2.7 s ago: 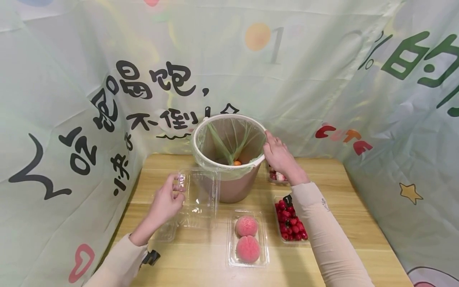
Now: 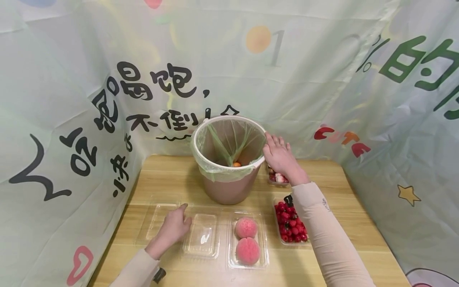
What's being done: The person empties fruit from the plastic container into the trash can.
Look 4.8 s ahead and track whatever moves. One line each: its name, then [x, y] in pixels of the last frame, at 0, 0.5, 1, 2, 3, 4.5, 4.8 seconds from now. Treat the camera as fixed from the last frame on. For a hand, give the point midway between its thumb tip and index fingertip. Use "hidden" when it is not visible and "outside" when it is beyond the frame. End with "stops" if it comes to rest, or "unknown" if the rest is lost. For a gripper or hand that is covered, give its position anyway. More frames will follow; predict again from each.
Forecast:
clear plastic peach container: [247, 240] [247, 240] [247, 240] [248, 239] [247, 237] [228, 197] [225, 185]
pink peach: [246, 229] [246, 229] [246, 229] [246, 229] [247, 225] [229, 183] [225, 170]
pink peach: [248, 251] [248, 251] [248, 251] [248, 251] [246, 247] [228, 211] [225, 199]
left hand: [191, 212] [215, 216] [232, 223] [234, 226] [235, 224] [213, 182] [211, 171]

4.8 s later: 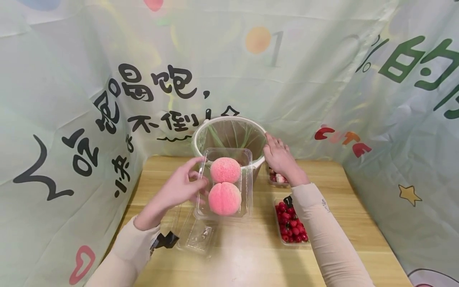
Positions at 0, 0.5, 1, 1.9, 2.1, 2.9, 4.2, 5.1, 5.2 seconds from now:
clear plastic peach container: [224, 185] [222, 162] [221, 146] [222, 131] [222, 131] [220, 129] [221, 127] stops
pink peach: [225, 171] [221, 151] [218, 135] [216, 119] [216, 120] [212, 120] [219, 119] stops
pink peach: [224, 199] [222, 175] [221, 156] [222, 141] [222, 141] [218, 140] [220, 138] stops
left hand: [211, 171] [207, 153] [205, 138] [206, 122] [206, 122] [203, 121] [203, 119] stops

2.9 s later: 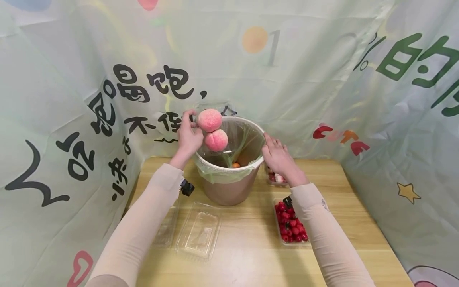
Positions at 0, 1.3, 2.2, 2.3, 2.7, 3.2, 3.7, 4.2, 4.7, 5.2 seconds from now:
clear plastic peach container: [217, 130] [218, 128] [218, 126] [217, 125] [203, 116] [204, 115] [208, 116] [223, 144] [233, 184] [240, 212]
pink peach: [209, 120] [216, 120] [211, 118] [213, 120] [238, 162] stops
pink peach: [216, 140] [217, 139] [216, 135] [216, 136] [227, 166] hidden hidden hidden hidden hidden
left hand: [200, 121] [201, 120] [199, 117] [199, 117] [193, 115] [194, 115] [194, 117] [205, 133] [219, 172] [228, 200]

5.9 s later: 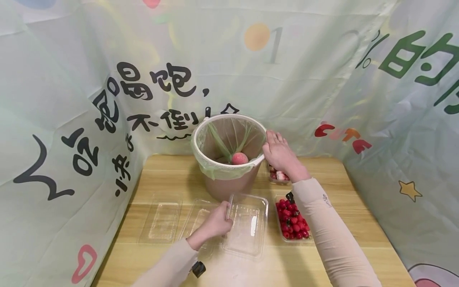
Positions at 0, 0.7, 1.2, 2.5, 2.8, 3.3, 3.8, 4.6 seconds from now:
clear plastic peach container: [245, 224] [245, 230] [247, 233] stops
left hand: [234, 215] [234, 220] [235, 221] [212, 200] [186, 151] [207, 125] stops

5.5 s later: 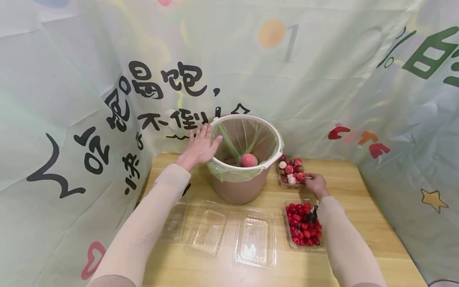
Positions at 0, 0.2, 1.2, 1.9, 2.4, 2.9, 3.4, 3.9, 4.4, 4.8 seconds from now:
clear plastic plum container: [293, 173] [295, 169] [303, 157] [309, 138] [301, 124] [282, 118] [263, 114] [261, 110] stops
bunch of small red and white plums: [292, 171] [295, 168] [302, 156] [309, 136] [300, 123] [281, 118] [263, 115] [260, 113] stops
right hand: [311, 177] [314, 176] [323, 164] [332, 145] [324, 131] [305, 125] [288, 123] [285, 119] stops

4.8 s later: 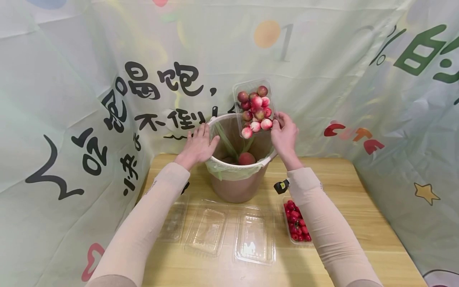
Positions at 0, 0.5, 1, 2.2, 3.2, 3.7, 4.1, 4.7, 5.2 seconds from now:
bunch of small red and white plums: [255, 111] [256, 112] [256, 111] [256, 108] [256, 115] [252, 124] [250, 126] hidden hidden

